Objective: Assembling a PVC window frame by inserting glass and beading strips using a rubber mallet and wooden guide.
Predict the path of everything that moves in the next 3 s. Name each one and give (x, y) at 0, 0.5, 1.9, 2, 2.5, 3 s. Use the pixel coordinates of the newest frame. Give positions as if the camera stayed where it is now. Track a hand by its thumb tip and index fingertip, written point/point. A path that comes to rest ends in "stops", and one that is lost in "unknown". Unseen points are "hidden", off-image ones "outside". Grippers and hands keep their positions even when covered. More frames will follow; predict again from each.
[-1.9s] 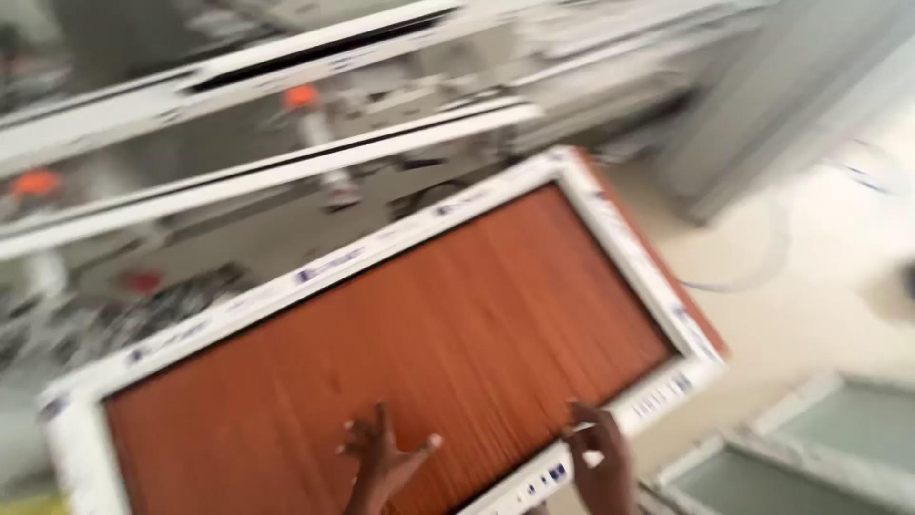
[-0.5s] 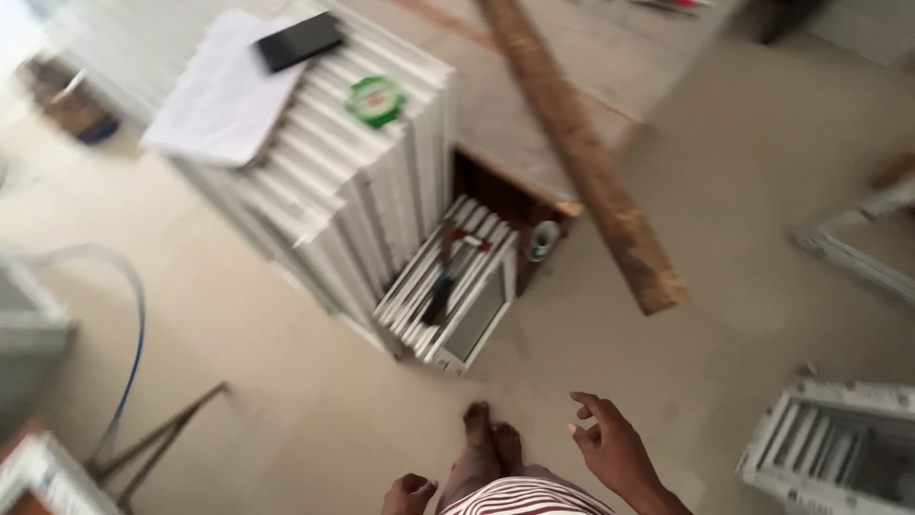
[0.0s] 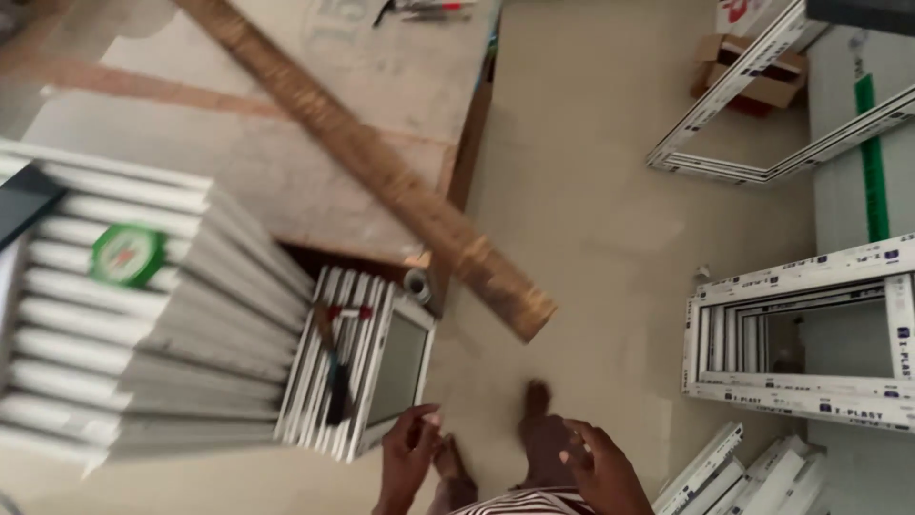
blue tape measure with cutter and pens: (429, 9) (429, 9) outside outside outside outside
left hand: (436, 419)/(435, 409) (631, 243)/(623, 235) outside outside outside (458, 95)/(420, 99)
right hand: (562, 452)/(565, 415) (699, 267)/(696, 251) (444, 3)/outside outside outside outside

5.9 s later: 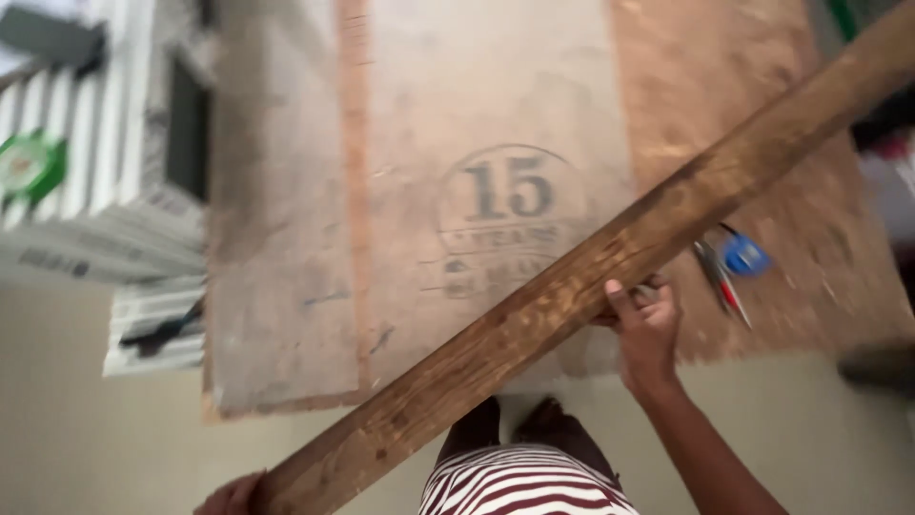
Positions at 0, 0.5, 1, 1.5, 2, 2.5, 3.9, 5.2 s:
long wooden plank: (608, 265) (713, 291) outside outside outside outside outside outside
right hand: (611, 284)/(627, 270) (700, 300)/(714, 296) outside/(584, 510) outside outside outside outside outside

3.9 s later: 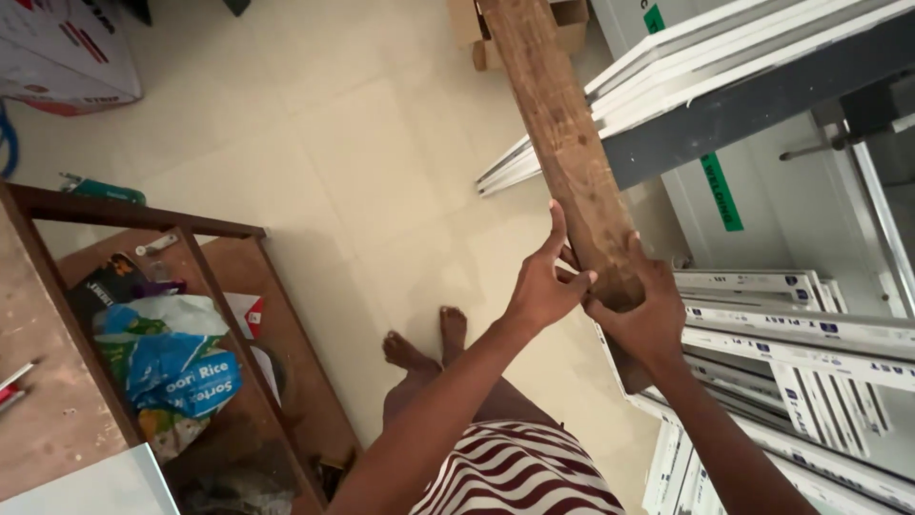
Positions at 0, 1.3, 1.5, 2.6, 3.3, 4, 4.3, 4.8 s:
long wooden plank: (575, 157) (757, 161) (815, 173) hidden hidden hidden hidden hidden
large frosted glass pane: (107, 489) (107, 489) (107, 489) (107, 489) (107, 489) outside outside outside
left hand: (590, 273)/(543, 194) (755, 264)/(716, 173) (817, 275)/(778, 182) (627, 175)/(604, 137) outside outside outside outside
right hand: (586, 299)/(636, 231) (746, 421)/(857, 321) (794, 424)/outside (751, 89)/outside outside outside outside outside

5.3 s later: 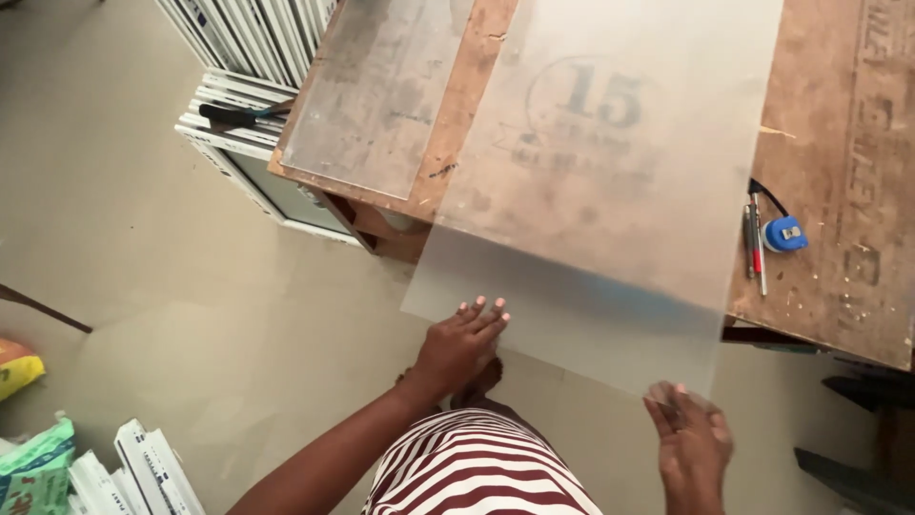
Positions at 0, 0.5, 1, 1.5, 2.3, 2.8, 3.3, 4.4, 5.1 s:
large frosted glass pane: (615, 136) (692, 129) (642, 41) (482, 41) (308, 206) (354, 162) (268, 81) outside outside
left hand: (492, 340)/(503, 316) (539, 329)/(542, 290) (580, 262)/(555, 206) (456, 214)/(446, 200) unknown
right hand: (681, 392)/(689, 397) (830, 365)/(839, 358) (687, 208)/(739, 190) (562, 112)/(555, 113) (547, 75)/(532, 97) (560, 68)/(545, 82) outside outside outside

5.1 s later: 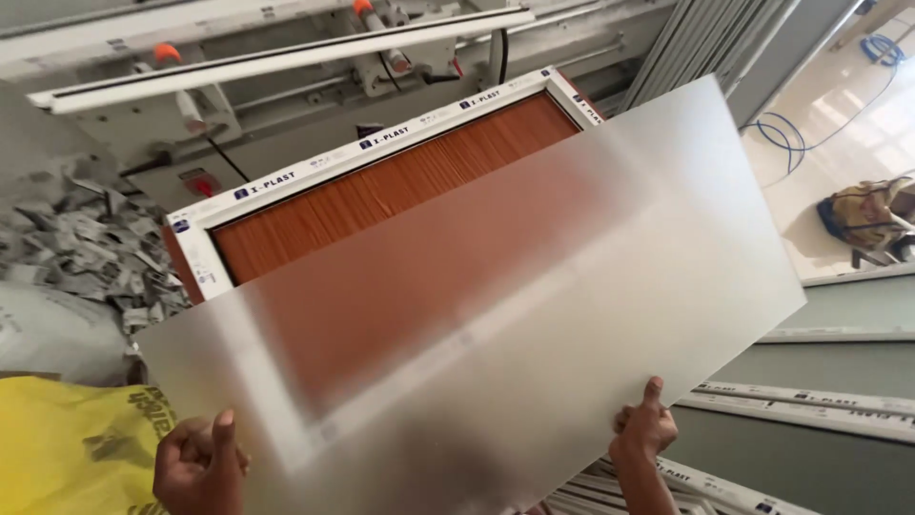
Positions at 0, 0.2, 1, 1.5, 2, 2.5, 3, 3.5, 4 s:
large frosted glass pane: (479, 315) (470, 296) (444, 227) (437, 218) (433, 220) (429, 221) (430, 218) (439, 231) (456, 216)
left hand: (228, 418)/(214, 429) (242, 364)/(224, 367) (239, 273)/(225, 283) (224, 261)/(209, 271) (222, 254)/(208, 263) (227, 244)/(214, 252) (235, 241)/(226, 260) (237, 246)/(228, 274) (271, 215)/(261, 225)
right hand: (661, 382)/(648, 410) (633, 345)/(626, 369) (566, 252)/(567, 272) (551, 243)/(554, 263) (548, 247)/(550, 269) (545, 250)/(545, 271) (538, 243)/(544, 278) (532, 256)/(542, 280) (534, 268)/(549, 286)

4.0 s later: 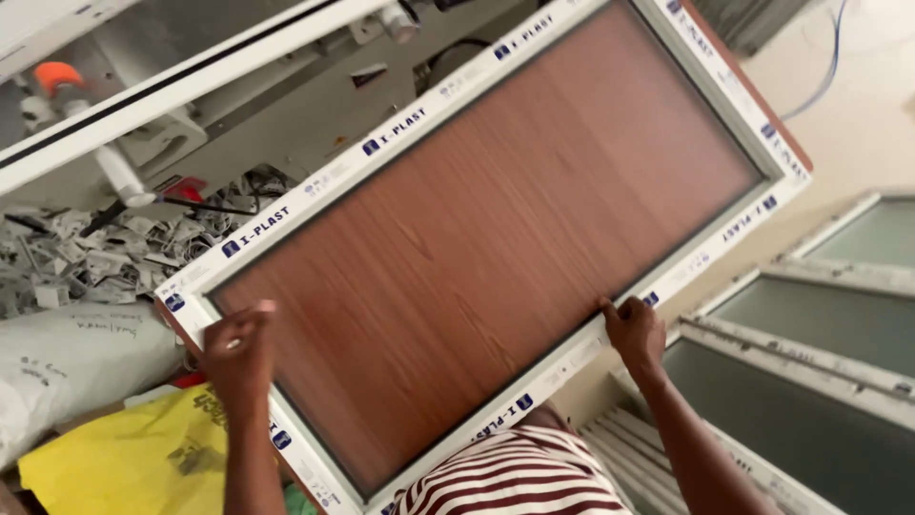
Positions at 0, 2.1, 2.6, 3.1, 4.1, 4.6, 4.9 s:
white beading strip: hidden outside outside outside (506, 228) (495, 332) (510, 394)
left hand: (270, 309)/(261, 317) (406, 358)/(355, 308) (406, 360)/(356, 309) (406, 357)/(355, 307) (405, 361)/(351, 312) (484, 384)/(465, 342) (546, 436)/(543, 411)
right hand: (601, 299)/(618, 319) outside outside outside (519, 235)/(503, 218) (460, 345)/(468, 302) (502, 424)/(518, 395)

